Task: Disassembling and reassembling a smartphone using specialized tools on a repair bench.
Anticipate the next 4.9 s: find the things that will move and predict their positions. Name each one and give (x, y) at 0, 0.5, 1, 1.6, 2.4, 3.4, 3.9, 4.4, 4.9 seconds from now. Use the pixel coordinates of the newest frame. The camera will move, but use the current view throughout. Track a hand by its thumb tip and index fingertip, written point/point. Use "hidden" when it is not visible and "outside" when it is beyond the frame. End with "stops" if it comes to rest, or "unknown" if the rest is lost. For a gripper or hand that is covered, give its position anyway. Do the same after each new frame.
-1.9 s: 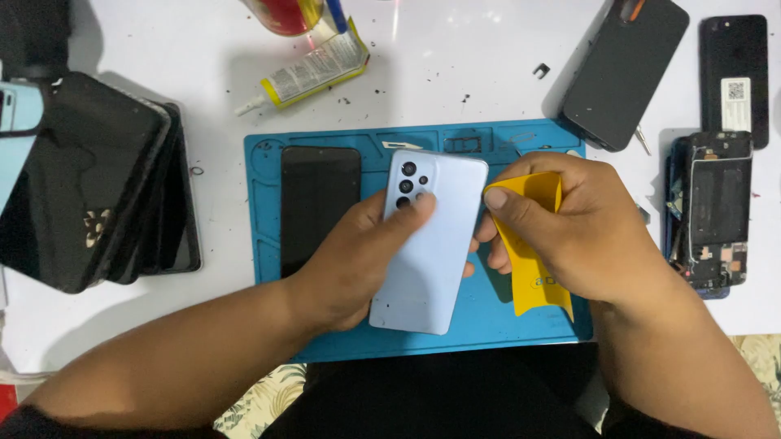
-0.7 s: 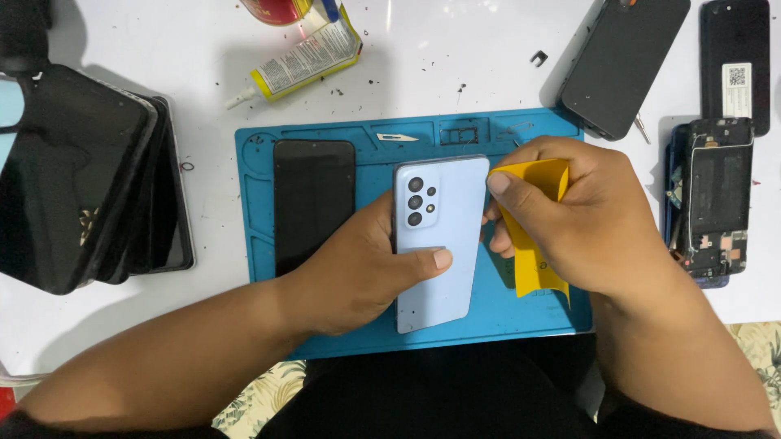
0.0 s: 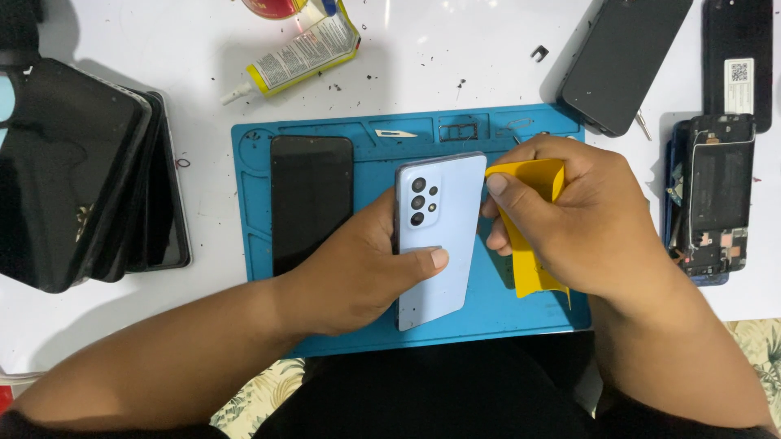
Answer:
light blue smartphone: (438, 240) (442, 241) (441, 245) (441, 244) (414, 209) (410, 204) (418, 209) (403, 191) (376, 165)
yellow plastic card: (532, 232) (532, 237) (529, 238) (540, 243) (522, 255) (523, 243) (524, 244) (514, 248) (508, 252)
left hand: (446, 255)/(453, 193) (450, 261)/(455, 166) (447, 267)/(460, 162) (446, 256)/(460, 184) (419, 205)/(447, 155) (418, 205)/(441, 144) (426, 217)/(454, 156) (408, 194)/(424, 126) (370, 158)/(366, 79)
right hand: (493, 178)/(492, 184) (491, 178)/(496, 196) (492, 178)/(499, 200) (492, 187)/(494, 210) (469, 217)/(485, 245) (479, 201)/(480, 221) (474, 200)/(480, 218) (470, 214)/(479, 237) (465, 217)/(468, 240)

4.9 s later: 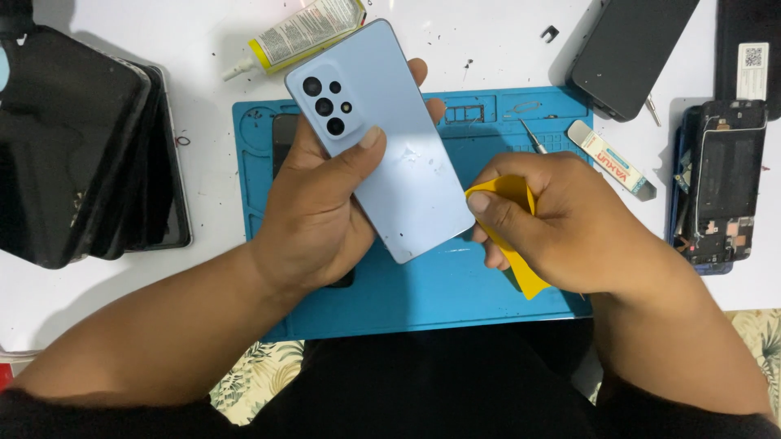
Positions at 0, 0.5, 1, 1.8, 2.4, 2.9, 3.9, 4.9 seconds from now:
light blue smartphone: (382, 141) (364, 128) (354, 120) (349, 118) (346, 116) (335, 116) (446, 115) (442, 198)
yellow plastic card: (514, 235) (503, 242) (487, 237) (465, 250) (457, 267) (428, 299) (590, 199) (572, 190)
left hand: (376, 133)/(373, 52) (355, 118)/(343, 40) (341, 109)/(328, 36) (339, 111)/(313, 35) (336, 110)/(333, 43) (323, 126)/(381, 84) (252, 128)/(423, 190) (427, 221)/(461, 143)
right hand: (471, 199)/(473, 223) (466, 191)/(488, 214) (472, 177)/(498, 209) (461, 182)/(487, 220) (447, 192)/(466, 227) (404, 236)/(410, 253) (551, 146)/(546, 156) (542, 137)/(518, 136)

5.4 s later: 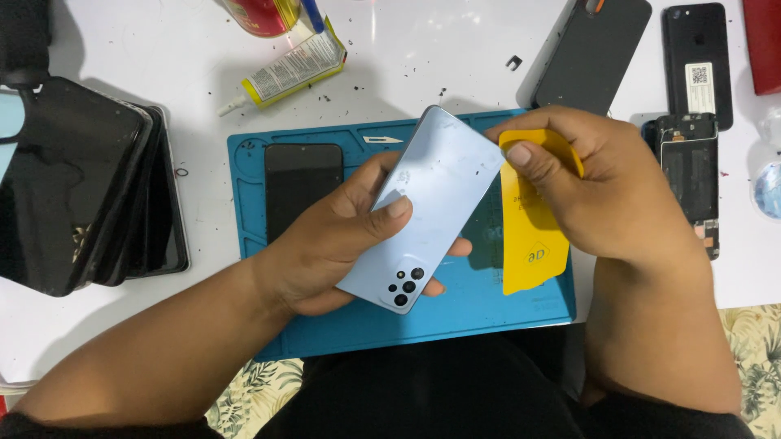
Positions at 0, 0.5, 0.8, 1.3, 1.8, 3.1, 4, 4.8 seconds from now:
light blue smartphone: (422, 210) (422, 203) (420, 203) (416, 193) (409, 191) (400, 181) (408, 172) (422, 188)
yellow plastic card: (537, 212) (517, 223) (517, 231) (500, 249) (489, 255) (536, 197) (560, 197) (533, 187)
left hand: (405, 209)/(433, 165) (397, 197)/(428, 157) (404, 198)/(428, 151) (396, 190)/(416, 145) (376, 172)/(416, 134) (400, 185)/(401, 138) (324, 156)/(425, 135) (348, 177)/(439, 154)
right hand: (512, 149)/(495, 147) (497, 164)/(473, 123) (494, 173)/(468, 118) (469, 193)/(470, 96) (458, 198)/(473, 86) (574, 128)/(490, 102) (592, 134)/(523, 68) (514, 122)/(514, 138)

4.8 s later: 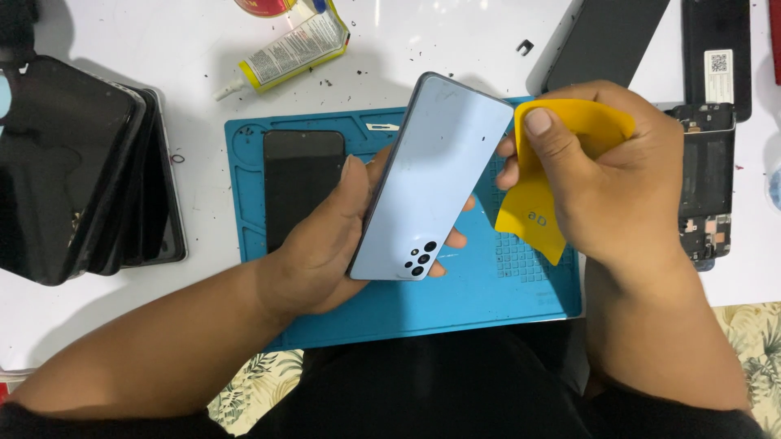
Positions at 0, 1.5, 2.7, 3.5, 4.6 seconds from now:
light blue smartphone: (430, 179) (432, 184) (430, 181) (451, 241) (447, 189)
yellow plastic card: (545, 179) (541, 179) (549, 187) (564, 214) (541, 223)
left hand: (352, 167)/(447, 143) (373, 169)/(453, 163) (354, 147)/(435, 118) (359, 157)/(478, 183) (301, 132)/(440, 148)
right hand: (528, 109)/(527, 127) (529, 113)/(528, 125) (532, 122)/(524, 113) (535, 147)/(527, 138) (519, 136)/(516, 148)

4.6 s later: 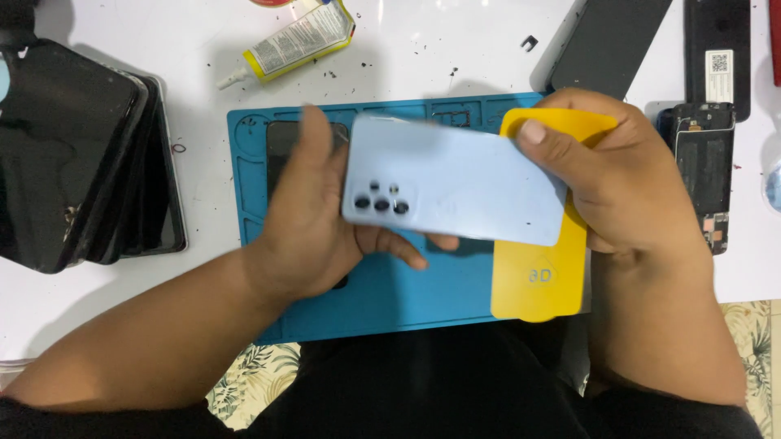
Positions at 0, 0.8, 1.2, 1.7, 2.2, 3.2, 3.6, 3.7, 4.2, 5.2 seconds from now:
light blue smartphone: (454, 180) (467, 240) (461, 216) (406, 223) (406, 231) (395, 228) (405, 237) (415, 260) (404, 259) (399, 296)
yellow plastic card: (545, 217) (529, 235) (527, 228) (481, 244) (483, 236) (478, 247) (485, 244) (487, 234) (495, 239) (501, 262)
left hand: (310, 120)/(447, 140) (402, 164)/(455, 177) (385, 152)/(442, 186) (336, 126)/(447, 145) (314, 125)/(454, 144) (295, 126)/(442, 134) (316, 136)/(455, 145) (347, 155)/(461, 164) (352, 141)/(473, 199) (407, 178)/(468, 267)
right hand: (525, 129)/(522, 142) (472, 179)/(475, 201) (481, 147)/(476, 164) (452, 174)/(448, 182) (461, 160)/(459, 173) (451, 174)/(448, 186) (464, 160)/(466, 179) (470, 153)/(476, 173) (469, 161)/(470, 174) (452, 190)/(458, 200)

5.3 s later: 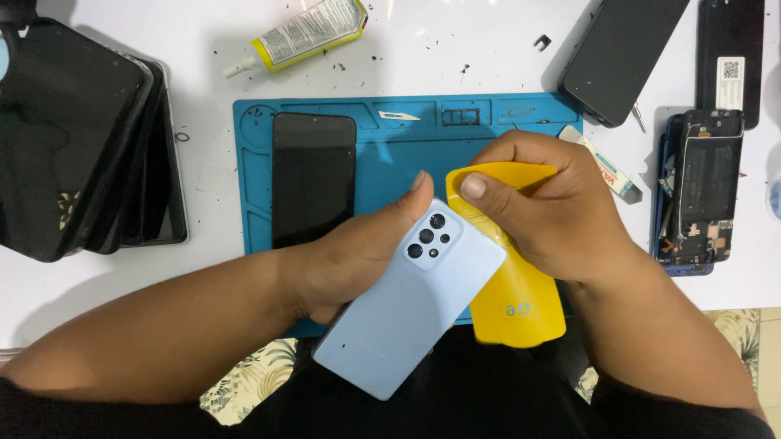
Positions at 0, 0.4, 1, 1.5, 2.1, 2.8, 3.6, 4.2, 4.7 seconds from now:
light blue smartphone: (410, 299) (411, 295) (410, 305) (412, 304) (413, 311) (403, 255) (409, 305) (424, 283) (434, 294)
yellow plastic card: (512, 257) (526, 275) (507, 274) (505, 265) (509, 269) (517, 187) (483, 120) stops
left hand: (421, 176)/(465, 260) (415, 167)/(475, 276) (419, 173)/(473, 264) (406, 167)/(453, 260) (410, 173)/(460, 267) (363, 123)/(464, 200) (393, 146)/(463, 254) (391, 159)/(508, 245) (426, 182)/(501, 252)
right hand: (465, 181)/(469, 191) (471, 204)/(472, 215) (450, 189)/(448, 206) (453, 183)/(457, 198) (449, 189)/(450, 205) (496, 148)/(544, 77) (470, 223)/(450, 209) (479, 163)/(474, 160) (478, 157)/(472, 163)

